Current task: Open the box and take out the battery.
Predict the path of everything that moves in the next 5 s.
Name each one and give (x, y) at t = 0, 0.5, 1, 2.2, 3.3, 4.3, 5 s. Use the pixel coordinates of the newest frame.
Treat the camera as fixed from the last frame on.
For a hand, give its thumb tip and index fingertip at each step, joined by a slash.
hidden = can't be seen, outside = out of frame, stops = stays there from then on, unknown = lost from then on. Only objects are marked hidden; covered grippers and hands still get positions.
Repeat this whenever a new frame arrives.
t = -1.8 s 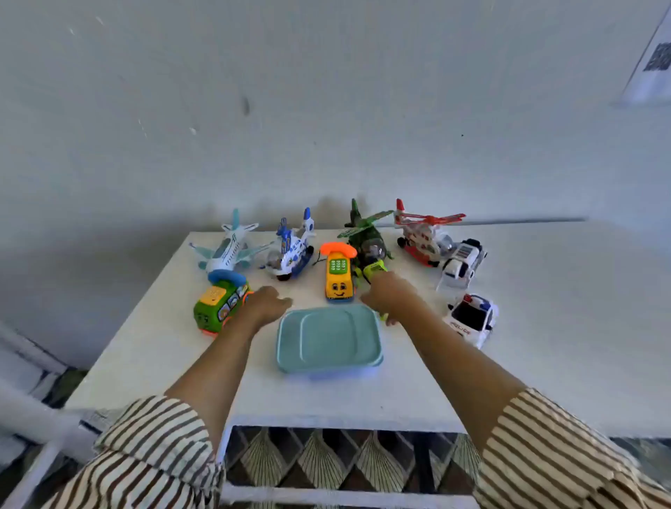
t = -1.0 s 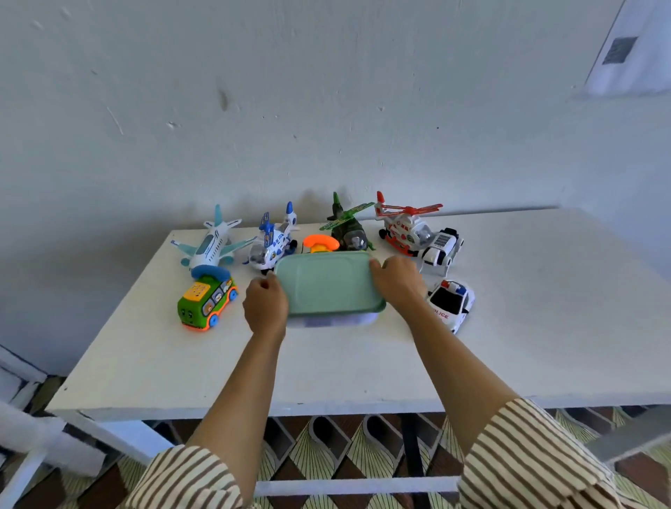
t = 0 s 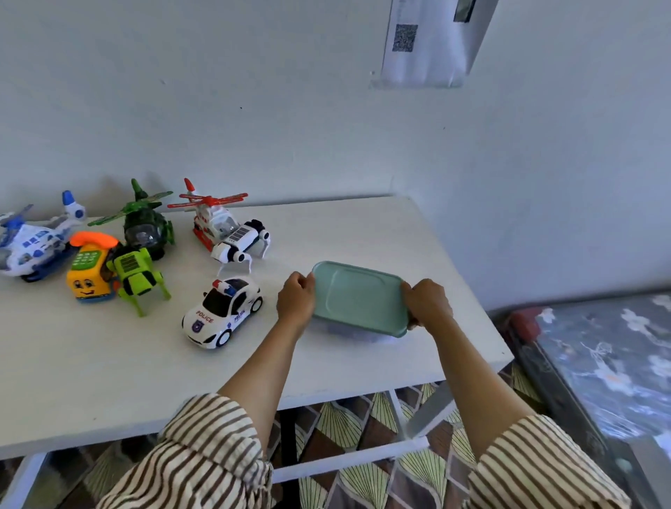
translucent plastic battery box: (359, 317) (355, 320) (353, 303) (352, 309) (362, 294) (361, 294) (360, 303)
green box lid: (360, 297) (355, 303) (354, 285) (355, 272) (374, 215) (410, 291) (438, 300)
left hand: (308, 273)/(308, 290) (310, 286)/(307, 290) (334, 283)/(327, 273) (328, 276)/(342, 269) (322, 273)/(322, 263) (325, 278)/(327, 263) (284, 282)/(284, 259)
right hand: (408, 286)/(409, 307) (378, 278)/(382, 292) (396, 298)/(393, 270) (340, 291)/(363, 297) (393, 187)/(377, 187) (445, 319)/(423, 293) (397, 285)/(375, 273)

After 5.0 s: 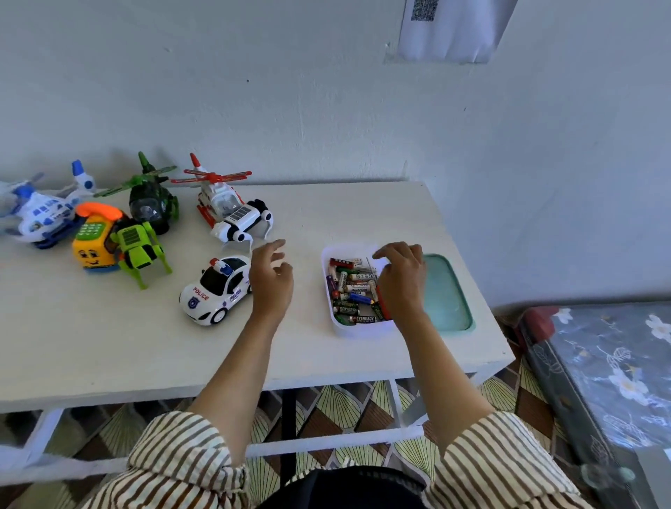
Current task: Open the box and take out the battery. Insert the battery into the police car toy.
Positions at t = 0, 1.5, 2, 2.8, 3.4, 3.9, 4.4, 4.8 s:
white police car toy: (217, 289) (218, 281) (221, 278) stops
black battery cover: hidden (223, 299) (224, 298) (249, 270) (261, 294) (264, 295) (267, 295) (269, 296)
white AA battery: hidden hidden hidden (236, 295) (236, 295) (248, 281) (262, 266) (274, 253)
left hand: (281, 264)/(283, 241) (236, 324)/(199, 254) (244, 316)/(207, 251) (239, 316)/(202, 255) (237, 319)/(205, 253) (238, 319)/(206, 252) (239, 317)/(210, 251) (246, 311)/(207, 250)
right hand: (396, 275)/(375, 261) (226, 278)/(234, 268) (238, 283)/(228, 276) (247, 266)/(242, 256) (271, 292)/(256, 288) (235, 287)/(231, 286) (234, 288)/(234, 285) (274, 243)/(272, 244)

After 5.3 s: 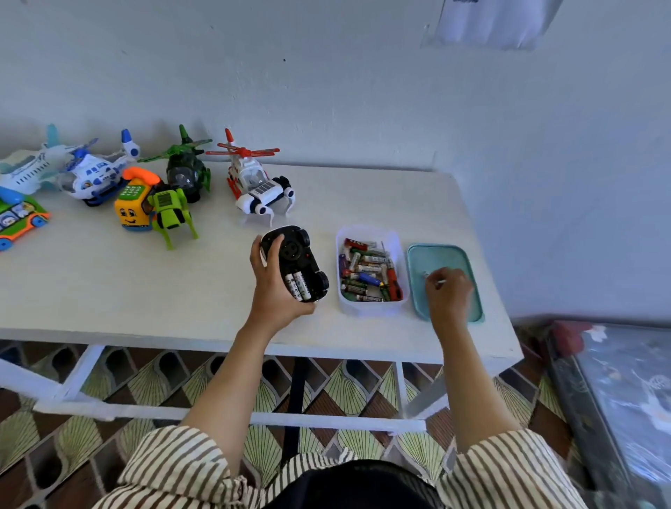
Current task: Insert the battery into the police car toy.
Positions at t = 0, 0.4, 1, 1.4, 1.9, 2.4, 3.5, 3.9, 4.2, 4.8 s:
white AA battery: (435, 281) (428, 284) (417, 288) stops
white AA battery: (302, 284) (300, 296) (297, 294) (298, 292) (391, 246) (432, 287) (425, 287) stops
white AA battery: (294, 288) (293, 298) (290, 298) (291, 296) (294, 298) (295, 298) (297, 305) (341, 266) (440, 265) (433, 287)
left hand: (312, 303)/(284, 238) (307, 318)/(291, 248) (304, 321)/(284, 250) (311, 320)/(286, 250) (310, 318)/(286, 247) (312, 317)/(287, 248) stops
right hand: (432, 281)/(430, 283) (401, 267)/(399, 266) (321, 300)/(321, 304) (309, 311)/(316, 313) (393, 251)/(393, 241) (429, 283)/(430, 280) (296, 285)/(298, 278) (341, 251)/(343, 253) (434, 262)/(430, 265) (384, 257)/(378, 254)

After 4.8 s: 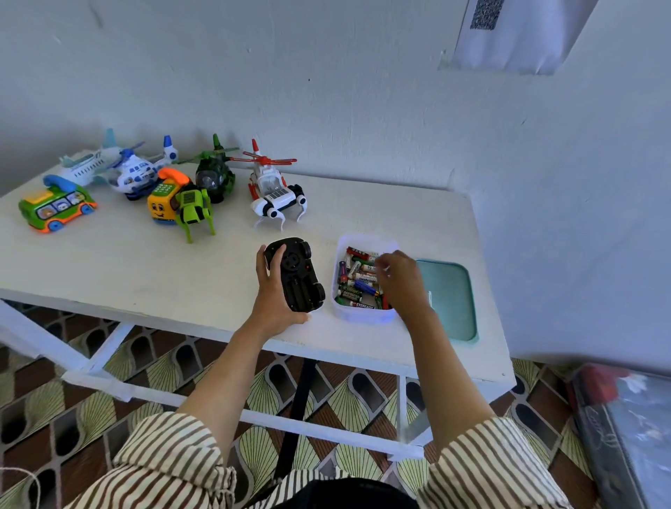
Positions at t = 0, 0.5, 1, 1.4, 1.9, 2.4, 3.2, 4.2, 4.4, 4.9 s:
white police car toy: (295, 275) (281, 260) (259, 253) stops
white AA battery: hidden hidden (353, 269) (279, 243) (263, 269) (262, 275) stops
white AA battery: hidden hidden hidden hidden hidden hidden (357, 237) (254, 273) stops
left hand: (308, 316)/(283, 249) (290, 303)/(274, 233) (263, 293)/(257, 225) (259, 297)/(259, 231) stops
right hand: (381, 266)/(376, 264) (361, 279)/(355, 275) (363, 266)/(355, 262) (277, 240)/(280, 235) (263, 266)/(268, 265) (309, 242)/(303, 231) (357, 238)/(354, 234) (247, 288)/(278, 239) (254, 285)/(277, 246) (329, 239)/(319, 230)

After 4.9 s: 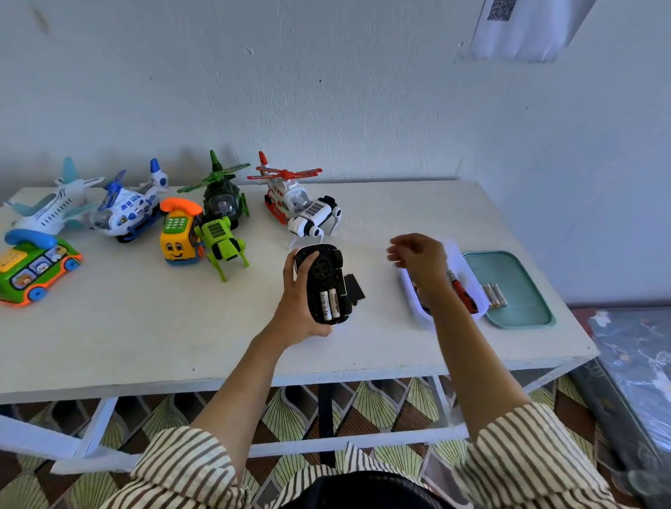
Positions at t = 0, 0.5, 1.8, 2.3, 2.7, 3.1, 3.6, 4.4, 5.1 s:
black battery cover: (354, 289) (354, 289) (354, 289) (354, 293) (353, 297) (357, 284) (351, 275) (331, 303) (331, 304)
right hand: (402, 251)/(391, 244) (428, 279)/(416, 276) (322, 301)/(314, 291) (339, 299)/(326, 283) (348, 308)/(342, 274) (359, 303)/(370, 296) (357, 260)/(346, 245) (339, 289)/(326, 281) (338, 290)/(327, 282)

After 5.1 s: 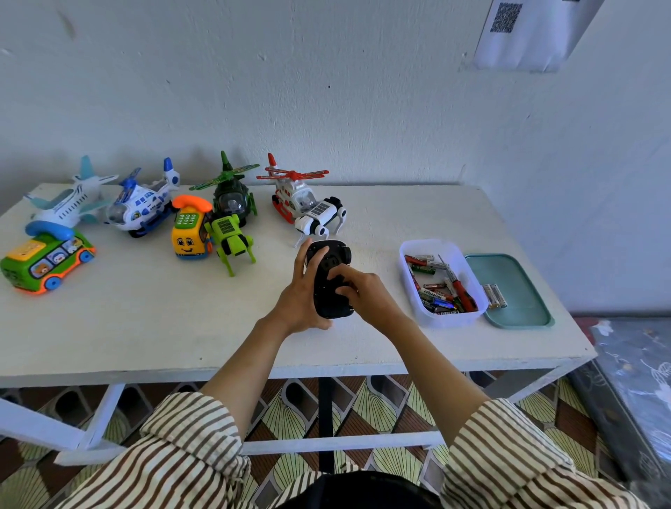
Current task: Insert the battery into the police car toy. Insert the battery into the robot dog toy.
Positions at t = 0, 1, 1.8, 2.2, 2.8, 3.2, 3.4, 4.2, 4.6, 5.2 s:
white police car toy: (330, 278) (327, 279) (329, 278) (339, 274) (405, 236) (461, 204) stops
white and black robot dog toy: (321, 216) (321, 216) (321, 216) (321, 216) (321, 216) (321, 216) (321, 216) (321, 216) (321, 214) (330, 261)
left hand: (333, 321)/(326, 249) (338, 319)/(324, 249) (329, 295)/(315, 257) (335, 296)/(331, 247) (381, 235)/(401, 210) (368, 256)/(367, 241) (371, 253)/(366, 243) (333, 246)/(332, 232) (322, 229)/(308, 222) (322, 279)/(329, 254)
right hand: (342, 285)/(331, 278) (331, 288)/(336, 273) (334, 286)/(344, 237) (349, 229)/(353, 242) (403, 241)/(410, 224) (463, 210)/(477, 200) (465, 209)/(483, 199) (429, 199)/(430, 198) (341, 274)/(330, 265) (330, 271)/(326, 246)

